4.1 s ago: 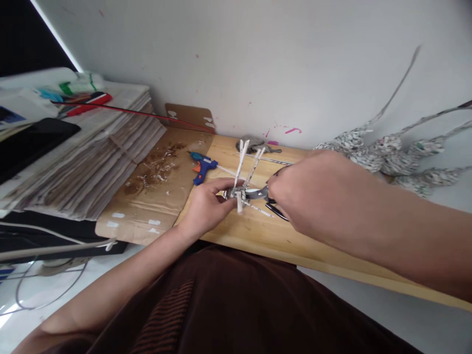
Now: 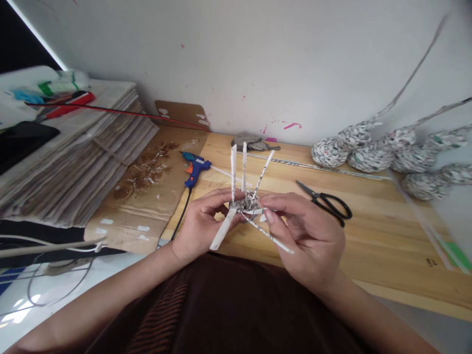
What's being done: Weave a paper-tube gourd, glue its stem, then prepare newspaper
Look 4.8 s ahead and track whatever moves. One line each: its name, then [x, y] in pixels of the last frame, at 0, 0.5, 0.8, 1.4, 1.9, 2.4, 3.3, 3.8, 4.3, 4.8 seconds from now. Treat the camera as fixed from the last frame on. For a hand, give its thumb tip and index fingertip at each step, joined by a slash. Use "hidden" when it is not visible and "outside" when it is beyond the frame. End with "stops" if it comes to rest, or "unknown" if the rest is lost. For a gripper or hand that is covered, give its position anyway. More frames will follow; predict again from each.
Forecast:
unfinished woven paper gourd with spokes: [247, 205] [247, 204] [246, 203] [244, 199] [244, 200] [248, 202] [245, 203] [241, 205] [239, 205] [242, 196]
left hand: [248, 218]/[246, 198] [252, 218]/[249, 197] [244, 212]/[245, 195] [242, 213]/[245, 194] [241, 214]/[245, 197] [245, 217]/[252, 202] [245, 216]/[247, 199] [242, 219]/[244, 201] [239, 216]/[241, 200] [243, 208]/[245, 191]
right hand: [269, 216]/[264, 205] [274, 202]/[273, 200] [263, 215]/[260, 210] [256, 223]/[251, 211] [251, 223]/[249, 212] [256, 216]/[256, 211] [275, 216]/[272, 212] [273, 221]/[269, 214] [270, 217]/[256, 194] [277, 197]/[262, 185]

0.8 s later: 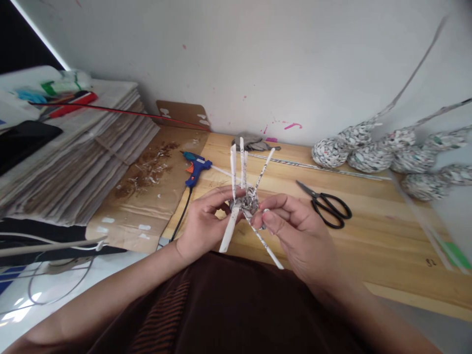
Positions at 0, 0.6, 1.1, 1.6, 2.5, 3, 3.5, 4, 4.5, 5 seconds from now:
unfinished woven paper gourd with spokes: [246, 203] [245, 198] [245, 199] [249, 202] [246, 203] [242, 204] [239, 204] [243, 195] [251, 185] [245, 182]
left hand: [245, 211]/[246, 194] [243, 212]/[246, 194] [241, 213]/[245, 196] [246, 216]/[253, 201] [246, 215]/[247, 198] [242, 218]/[245, 200] [240, 216]/[242, 199] [244, 207]/[246, 190] [253, 193]/[255, 180] [251, 191]/[257, 176]
right hand: [263, 214]/[260, 209] [256, 222]/[251, 210] [252, 222]/[249, 211] [256, 215]/[256, 211] [276, 215]/[273, 211] [274, 220]/[270, 213] [270, 216]/[257, 193] [277, 196]/[262, 184] [272, 163]/[266, 151] [252, 179]/[254, 166]

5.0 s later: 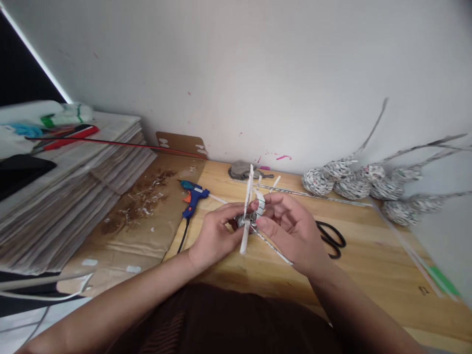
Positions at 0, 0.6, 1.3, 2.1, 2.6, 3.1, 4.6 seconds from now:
unfinished woven paper gourd with spokes: [248, 219] [251, 223] [244, 224] [246, 229] [246, 231] [249, 232] [250, 230]
left hand: [252, 226]/[257, 211] [251, 230]/[256, 216] [245, 232]/[247, 216] [243, 233]/[247, 219] [246, 235]/[250, 221] [249, 237]/[254, 222] [247, 242]/[251, 225]
right hand: [256, 220]/[257, 207] [266, 212]/[279, 202] [270, 236]/[270, 235] [260, 252]/[260, 245] [255, 258]/[252, 238] [259, 254]/[254, 243] [253, 265]/[252, 242]

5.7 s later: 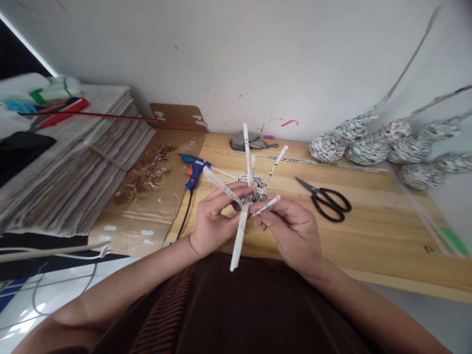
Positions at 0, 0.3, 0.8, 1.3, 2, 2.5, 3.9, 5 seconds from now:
unfinished woven paper gourd with spokes: [252, 192] [251, 190] [247, 196] [247, 197] [247, 195] [247, 192] [249, 201] [250, 200]
left hand: [253, 208]/[255, 192] [252, 207]/[251, 189] [250, 208]/[246, 190] [246, 207]/[251, 190] [249, 204]/[254, 188] [249, 201]/[247, 182] [252, 210]/[253, 193] [252, 210]/[248, 191]
right hand: [259, 213]/[255, 209] [264, 211]/[259, 204] [264, 210]/[249, 205] [260, 215]/[246, 211] [259, 206]/[251, 206] [267, 203]/[256, 203] [255, 221]/[245, 210] [270, 209]/[251, 200]

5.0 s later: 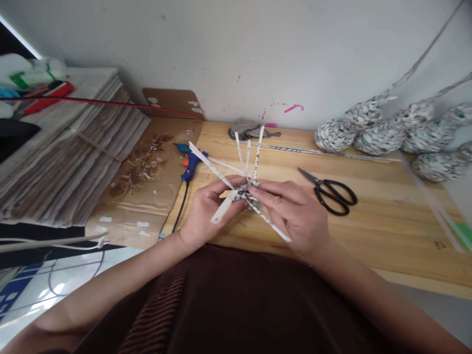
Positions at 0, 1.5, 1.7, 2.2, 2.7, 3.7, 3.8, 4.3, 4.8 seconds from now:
unfinished woven paper gourd with spokes: [246, 192] [252, 196] [254, 195] [255, 196] [251, 197] [254, 195] stops
left hand: [249, 203]/[245, 182] [252, 206]/[254, 186] [252, 206]/[255, 187] [253, 207]/[259, 189] [248, 206]/[258, 190] [245, 208]/[251, 201] [244, 206]/[251, 201] [241, 204]/[247, 195] [246, 203]/[255, 198]
right hand: [267, 201]/[247, 191] [262, 204]/[255, 202] [261, 207]/[255, 208] [265, 202]/[260, 206] [261, 205]/[249, 209] [258, 200]/[261, 187] [256, 202]/[261, 177] [257, 190]/[256, 193] [261, 192]/[260, 196]

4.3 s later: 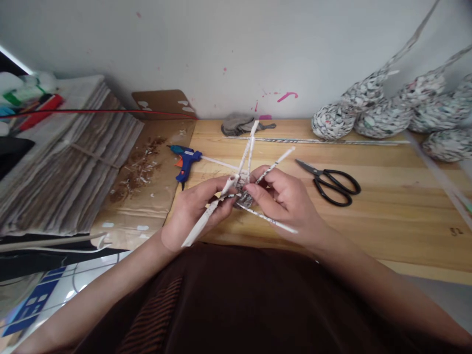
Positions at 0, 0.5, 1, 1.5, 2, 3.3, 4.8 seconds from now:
unfinished woven paper gourd with spokes: [244, 193] [245, 191] [243, 187] [241, 190] [242, 189] [238, 189] [233, 188]
left hand: [232, 202]/[237, 192] [236, 201]/[245, 195] [238, 195]/[246, 193] [234, 201]/[234, 197] [232, 203]/[236, 199] [234, 204]/[231, 199] [224, 189]/[226, 192]
right hand: [246, 187]/[245, 190] [250, 189]/[249, 193] [245, 196]/[246, 193] [247, 200]/[243, 204] [247, 199]/[242, 202] [246, 207]/[243, 210] [234, 201]/[235, 203]

